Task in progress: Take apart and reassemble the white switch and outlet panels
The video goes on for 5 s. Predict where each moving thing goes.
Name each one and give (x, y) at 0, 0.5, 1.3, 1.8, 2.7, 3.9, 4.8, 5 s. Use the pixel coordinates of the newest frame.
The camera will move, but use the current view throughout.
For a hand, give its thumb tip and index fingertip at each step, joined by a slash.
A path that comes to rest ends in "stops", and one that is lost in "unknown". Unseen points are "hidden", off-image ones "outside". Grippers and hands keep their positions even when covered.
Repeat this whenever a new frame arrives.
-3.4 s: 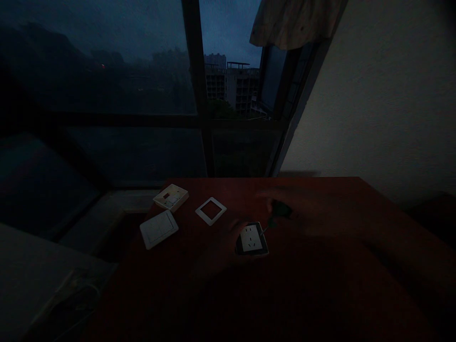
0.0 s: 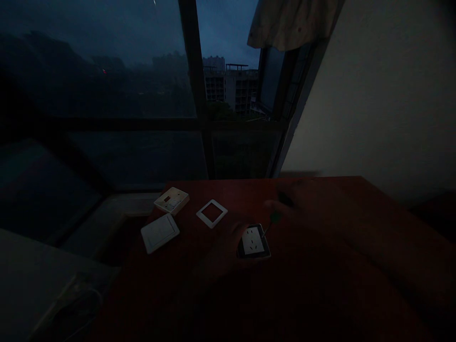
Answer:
green-handled screwdriver: (276, 215) (275, 216) (276, 216) (276, 217) (276, 216) (282, 211) (292, 223) (292, 224)
left hand: (259, 265)/(253, 225) (259, 264)/(252, 224) (259, 265)/(253, 224) (260, 264)/(253, 224) (259, 264)/(253, 224) (259, 263)/(253, 224) (259, 239)/(262, 242) (261, 239)/(262, 241)
right hand: (276, 202)/(281, 199) (274, 205)/(266, 191) (276, 207)/(277, 203) (277, 208)/(272, 199) (278, 212)/(263, 196) (285, 204)/(276, 199) (303, 215)/(301, 217) (303, 216)/(300, 218)

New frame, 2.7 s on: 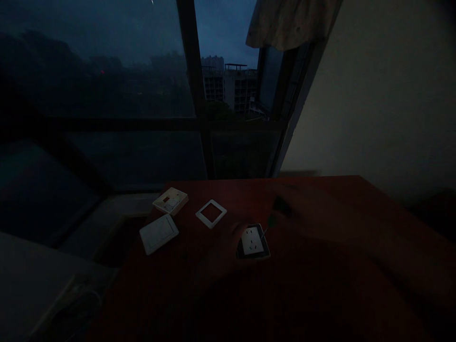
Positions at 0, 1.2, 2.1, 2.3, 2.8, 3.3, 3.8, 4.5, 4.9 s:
green-handled screwdriver: (275, 217) (281, 211) (291, 223) stops
white outlet module with dark rim: (252, 240) (252, 240) (258, 242) (258, 244) (256, 247) (260, 248) (261, 254) (259, 249) (250, 241)
left hand: (258, 265)/(252, 225) (258, 263)/(252, 224) (258, 239)/(261, 242) (260, 240)/(261, 241) (266, 239)/(263, 232) (264, 239)/(260, 238) (259, 240)/(259, 243) (258, 233)/(262, 236) (190, 249)/(196, 246)
right hand: (277, 212)/(262, 196) (283, 204)/(275, 199) (302, 214)/(300, 217) (302, 216)/(299, 218) (301, 216)/(298, 218) stops

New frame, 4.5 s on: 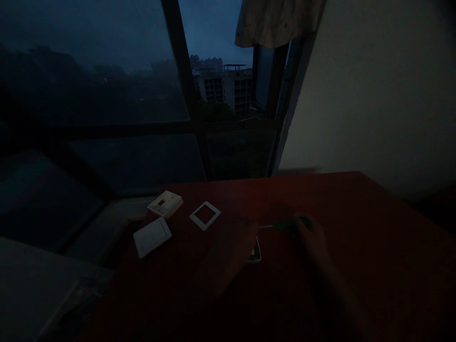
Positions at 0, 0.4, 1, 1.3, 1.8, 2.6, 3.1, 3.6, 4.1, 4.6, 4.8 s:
green-handled screwdriver: (285, 224) (285, 224) (285, 225) (285, 225) (287, 221) (259, 221) (243, 226) (230, 224) (230, 223) (233, 222) (237, 220)
white outlet module with dark rim: (254, 250) (244, 243) stops
left hand: (251, 235)/(255, 237) (184, 252)/(191, 248) (171, 264)/(174, 261) (176, 263)/(173, 254) (230, 260)/(227, 229) (239, 261)/(233, 227) (239, 261)/(234, 226) (245, 261)/(238, 225) stops
right hand: (294, 216)/(292, 218) (293, 216)/(292, 218) (295, 216)/(293, 219) (294, 217)/(293, 219) (298, 211)/(297, 215) (263, 208)/(264, 208) (237, 216)/(242, 212) (222, 207)/(231, 204) (226, 208)/(228, 204) (232, 219)/(215, 204) (234, 207)/(238, 204)

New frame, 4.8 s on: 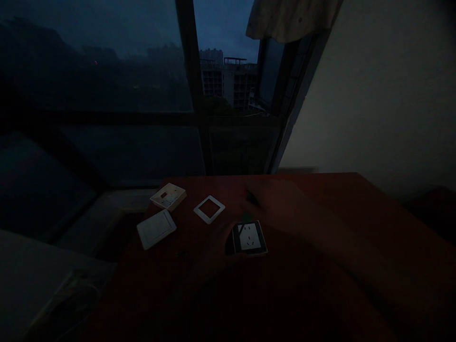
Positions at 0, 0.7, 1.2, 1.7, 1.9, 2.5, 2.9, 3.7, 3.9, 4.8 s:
right hand: (244, 201)/(247, 198) (237, 206)/(244, 203) (240, 203)/(245, 198) (239, 206)/(241, 199) (241, 212)/(231, 199) (243, 205)/(240, 194) (244, 207)/(238, 196) (246, 213)/(235, 202) (244, 203)/(243, 201) (245, 210)/(238, 201)

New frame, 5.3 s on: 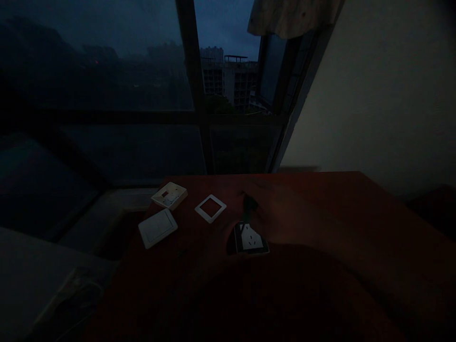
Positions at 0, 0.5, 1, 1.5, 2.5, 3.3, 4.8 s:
green-handled screwdriver: (247, 215) (247, 211) (247, 211) (249, 211) (248, 214) (251, 212) (276, 214)
left hand: (252, 255)/(244, 220) (251, 254)/(243, 220) (251, 254)/(244, 219) (248, 254)/(240, 221) (248, 254)/(240, 221) (248, 256)/(239, 222) (243, 227)/(242, 219)
right hand: (248, 211)/(238, 197) (246, 206)/(242, 198) (245, 205)/(241, 193) (247, 203)/(243, 197) (251, 209)/(240, 198) (253, 206)/(243, 200) (286, 209)/(284, 205)

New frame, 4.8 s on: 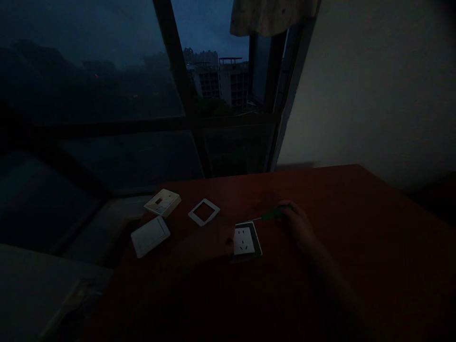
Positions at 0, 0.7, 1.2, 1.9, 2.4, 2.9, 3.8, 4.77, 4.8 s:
green-handled screwdriver: (271, 215) (272, 214) (271, 214) (291, 223) (261, 214) (261, 212) (260, 213) stops
white outlet module with dark rim: (244, 240) (238, 244) (242, 243) (243, 226) (240, 224) (242, 223) (240, 223) (243, 230) (243, 230)
left hand: (236, 231)/(236, 223) (223, 246)/(224, 245) (229, 241)/(231, 232) (231, 229)/(231, 220) (229, 224)/(228, 214) (232, 229)/(229, 217) (228, 226)/(234, 224) (178, 251)/(182, 244) (177, 254)/(181, 247)
right hand: (281, 209)/(280, 205) (281, 208)/(280, 205) (280, 209)/(280, 205) (286, 197)/(286, 205) (248, 218)/(247, 216) (250, 216)/(248, 210) (249, 216)/(248, 212) (249, 221)/(247, 217) (249, 221)/(247, 217)

